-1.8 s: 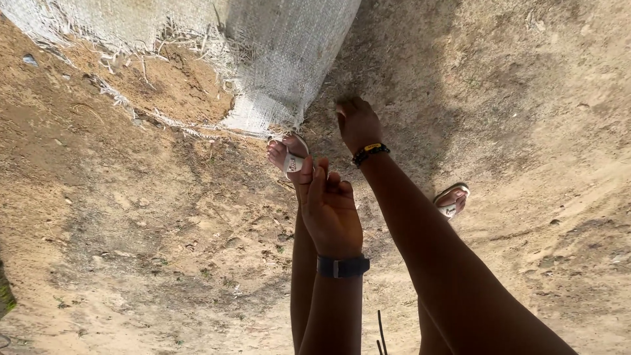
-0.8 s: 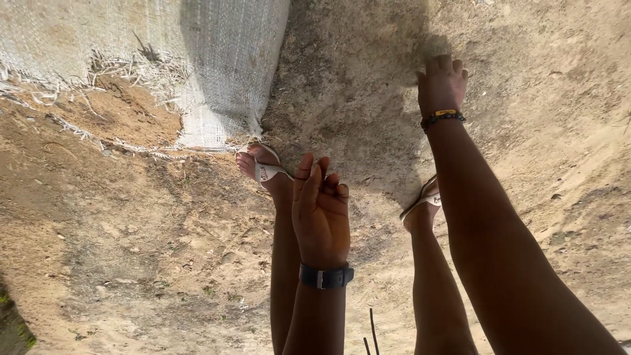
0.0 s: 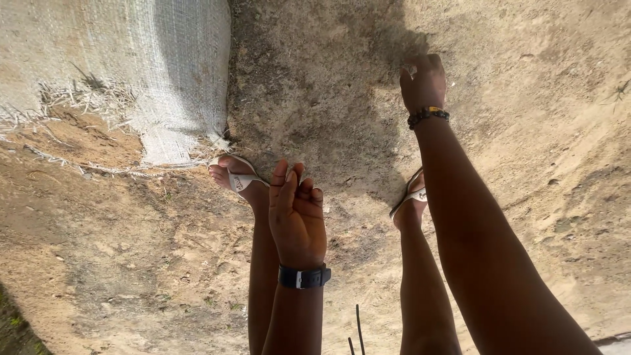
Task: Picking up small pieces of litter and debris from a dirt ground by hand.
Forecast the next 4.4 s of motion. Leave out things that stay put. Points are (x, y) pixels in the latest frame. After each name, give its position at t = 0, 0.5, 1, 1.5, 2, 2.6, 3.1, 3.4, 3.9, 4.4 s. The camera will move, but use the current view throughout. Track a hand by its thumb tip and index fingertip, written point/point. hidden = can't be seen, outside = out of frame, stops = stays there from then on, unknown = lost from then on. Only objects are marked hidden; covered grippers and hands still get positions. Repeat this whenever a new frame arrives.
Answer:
left hand: (288, 180)/(283, 163) (298, 176)/(294, 159) (297, 171)/(292, 152) (305, 168)/(300, 150) (292, 163)/(287, 143) (366, 200)/(354, 174) (474, 128)/(457, 105) (365, 56)/(354, 36) outside outside
right hand: (407, 72)/(410, 65) (392, 65)/(399, 68) (399, 74)/(399, 71) (389, 67)/(397, 64) (400, 82)/(405, 81) (479, 152)/(473, 138) (473, 89)/(465, 82) (448, 10)/(443, 13) outside outside

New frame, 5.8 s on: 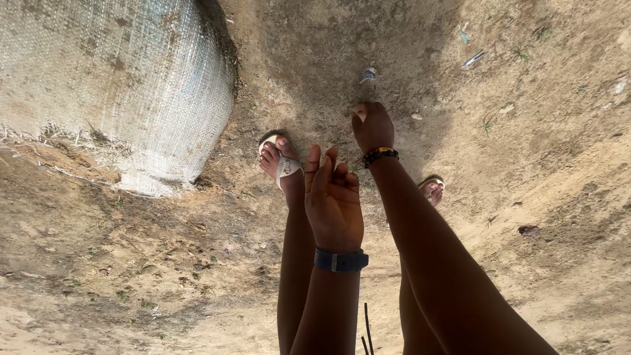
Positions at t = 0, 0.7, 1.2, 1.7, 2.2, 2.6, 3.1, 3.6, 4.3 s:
left hand: (322, 164)/(317, 148) (322, 162)/(317, 145) (372, 163)/(366, 144) (436, 183)/(434, 165) (439, 185)/(437, 169) (485, 212)/(478, 194) (595, 176)/(587, 159) (578, 148)/(565, 133) (555, 117)/(537, 105)
right hand: (353, 114)/(359, 108) (356, 108)/(366, 107) (401, 138)/(404, 105) (482, 138)/(482, 130) (472, 141)/(475, 140) (490, 168)/(489, 170) (568, 158)/(570, 141) (481, 135)/(482, 134) (493, 126)/(495, 130)

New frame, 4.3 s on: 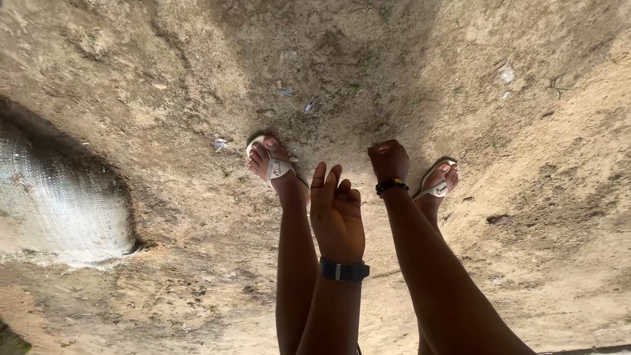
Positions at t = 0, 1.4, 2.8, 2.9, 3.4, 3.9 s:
left hand: (328, 179)/(322, 164) (312, 158)/(308, 141) (325, 146)/(319, 129) (326, 146)/(321, 128) (323, 141)/(317, 124) (332, 144)/(326, 125)
right hand: (372, 148)/(380, 148) (368, 64)/(370, 61) (388, 46)/(389, 38) (388, 23)/(389, 6) (389, 32)/(394, 35) (449, 39)/(452, 30)

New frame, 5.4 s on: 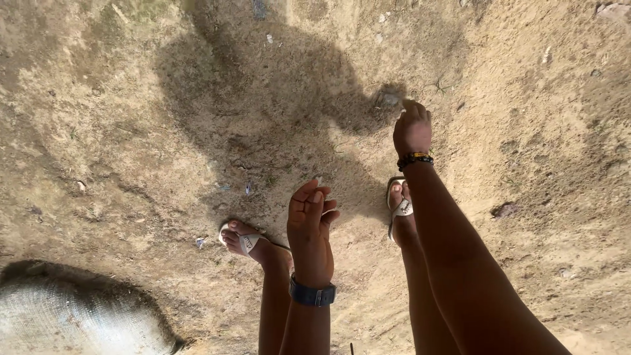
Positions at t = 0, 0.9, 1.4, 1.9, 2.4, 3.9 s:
thin dry stalk: hidden hidden hidden (432, 109) (505, 243) hidden
left hand: (315, 199)/(313, 184) (375, 195)/(371, 185) (417, 163)/(413, 153) (425, 191)/(421, 182) (488, 260)/(480, 242) (525, 290)/(515, 278)
right hand: (407, 114)/(404, 103) (440, 94)/(440, 101) (479, 55)/(482, 51) (436, 121)/(438, 119) (496, 202)/(491, 188) (519, 183)/(518, 186)

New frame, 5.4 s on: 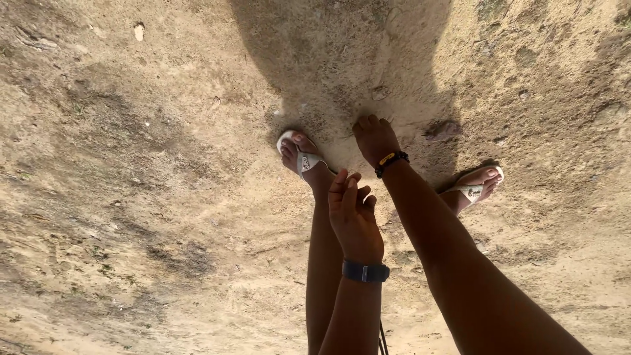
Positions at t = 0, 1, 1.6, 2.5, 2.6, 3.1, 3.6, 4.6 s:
left hand: (351, 185)/(345, 172) (406, 212)/(399, 194) outside outside outside outside outside outside
right hand: (360, 136)/(359, 130) (522, 165)/(524, 172) outside outside outside outside outside outside

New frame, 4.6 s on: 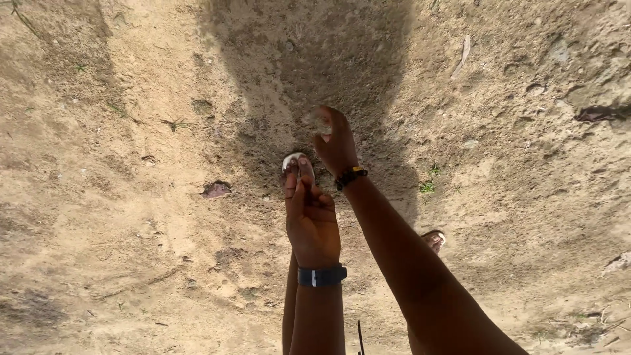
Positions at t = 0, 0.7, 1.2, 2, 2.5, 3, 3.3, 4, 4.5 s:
small leafy green weed: (427, 186) (427, 186) (427, 186) (427, 186) (427, 186) (412, 184) (438, 193) (425, 191) hidden
left hand: (296, 188)/(291, 171) (377, 216)/(379, 204) (397, 221)/(396, 208) (404, 221)/(402, 208) (408, 221)/(407, 207) (407, 219)/(406, 205) (406, 220)/(406, 206) stops
right hand: (317, 134)/(319, 117) (424, 180)/(436, 169) (428, 175)/(432, 169) (424, 176)/(424, 178) (435, 180)/(441, 177) (412, 190)/(411, 190) (423, 193)/(430, 186) (426, 194)/(428, 191) (419, 186)/(424, 186)

